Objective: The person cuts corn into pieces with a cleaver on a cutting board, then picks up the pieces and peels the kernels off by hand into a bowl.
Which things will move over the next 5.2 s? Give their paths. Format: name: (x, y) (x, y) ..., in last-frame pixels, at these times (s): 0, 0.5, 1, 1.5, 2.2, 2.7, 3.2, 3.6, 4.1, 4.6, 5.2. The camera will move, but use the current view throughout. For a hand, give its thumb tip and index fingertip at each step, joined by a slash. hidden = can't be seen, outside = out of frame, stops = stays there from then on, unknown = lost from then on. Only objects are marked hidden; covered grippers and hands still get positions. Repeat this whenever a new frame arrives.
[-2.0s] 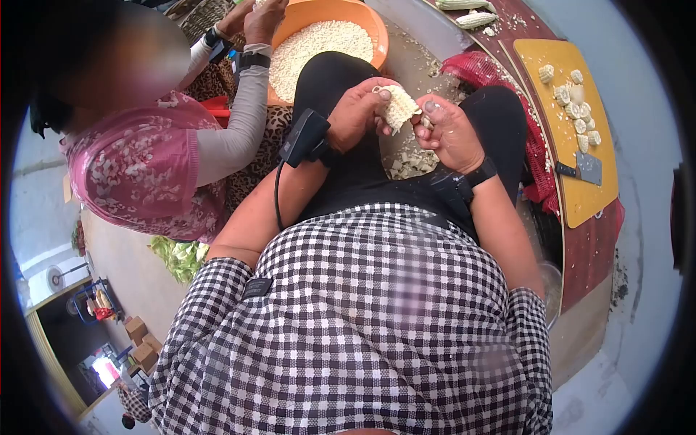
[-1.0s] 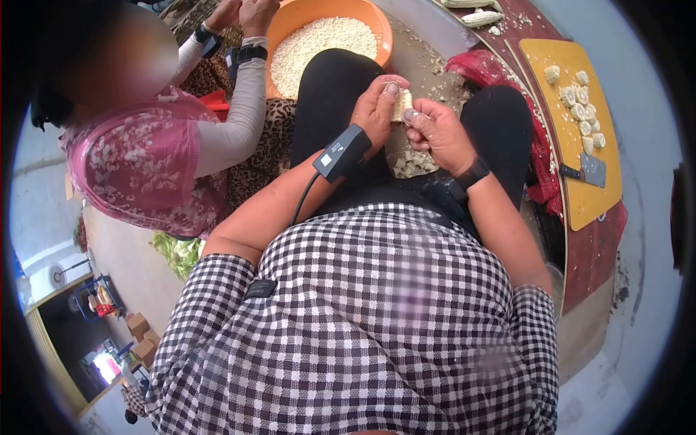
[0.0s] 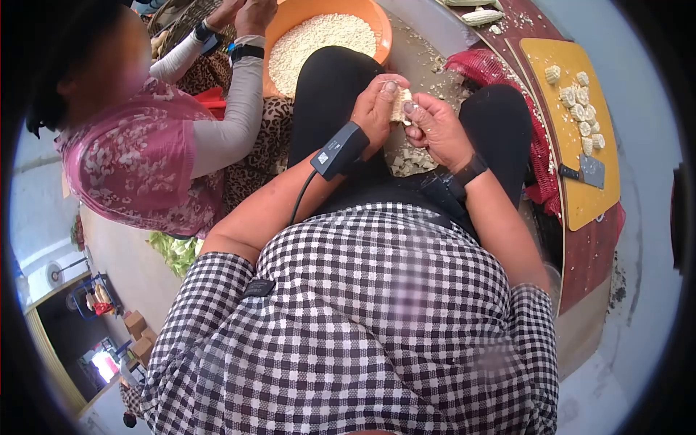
left hand: (391, 85)/(406, 89) (386, 81)/(403, 84) (383, 81)/(403, 84) (405, 92)/(416, 92) (387, 78)/(411, 77) (399, 81)/(418, 81) (395, 80)/(415, 85) (402, 86)/(420, 88) (387, 78)/(413, 84) (395, 81)/(423, 89) (408, 83)/(433, 93)
right hand: (407, 105)/(404, 111) (412, 98)/(404, 104) (411, 100)/(405, 106) (416, 98)/(403, 106) (410, 100)/(404, 105) (416, 97)/(401, 96) (413, 104)/(398, 95) (414, 96)/(404, 104) (414, 100)/(405, 101) (449, 63)/(439, 61) outside

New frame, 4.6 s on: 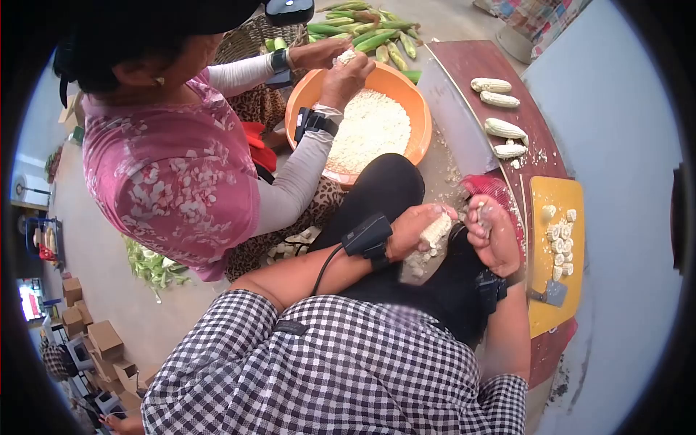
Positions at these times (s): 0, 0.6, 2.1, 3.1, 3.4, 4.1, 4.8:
short white corn cob piece: (436, 229) (440, 236) (529, 335) hidden hidden hidden hidden
short white corn cob piece: (559, 260) (559, 260) (559, 260) (559, 260) (559, 260) (567, 257) (477, 272)
left hand: (438, 209)/(454, 220) (448, 214)/(460, 226) (485, 281)/(492, 277) (494, 276)/(479, 281) (496, 271)/(495, 264) (493, 258)/(494, 255) (477, 276)/(487, 250)
right hand: (482, 209)/(476, 206) (419, 85)/(420, 88) (528, 340)/(525, 336) (543, 330)/(544, 325) (561, 277)/(565, 274) (564, 258)/(572, 254) (497, 274)/(488, 253)

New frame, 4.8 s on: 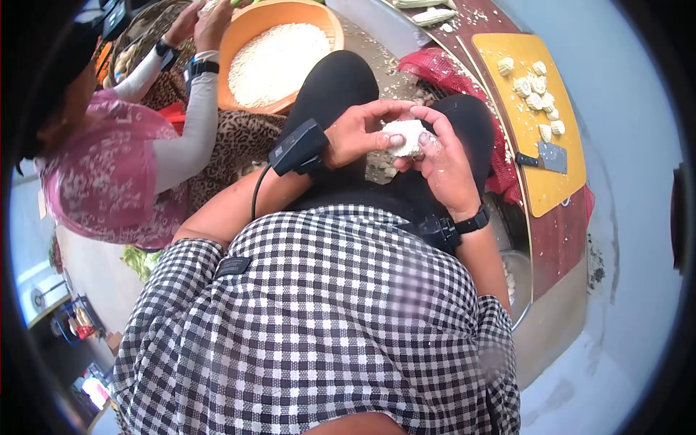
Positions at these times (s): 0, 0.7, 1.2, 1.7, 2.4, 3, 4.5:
short white corn cob piece: (406, 137) (345, 125) (360, 132) (356, 133) (357, 132) (346, 134) (350, 141)
left hand: (400, 141)/(415, 110) (341, 139)/(343, 114) (358, 143)/(364, 122) (354, 143)/(364, 121) (357, 147)/(367, 123) (358, 142)/(363, 133) (363, 144)/(363, 136)
right hand: (427, 131)/(415, 112) (378, 145)/(369, 126) (385, 128)/(378, 126) (377, 127)/(370, 127) (394, 128)/(389, 124) (377, 133)/(375, 126) (371, 135)/(366, 134)

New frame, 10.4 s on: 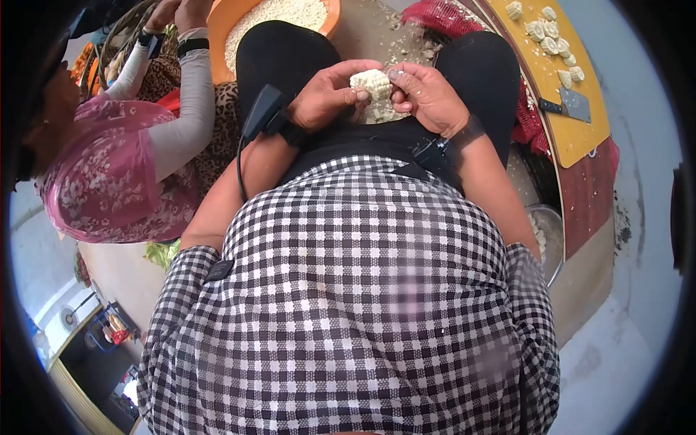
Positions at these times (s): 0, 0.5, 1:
right hand: (392, 74)/(385, 78) (393, 76)/(386, 78) (406, 69)/(397, 77)

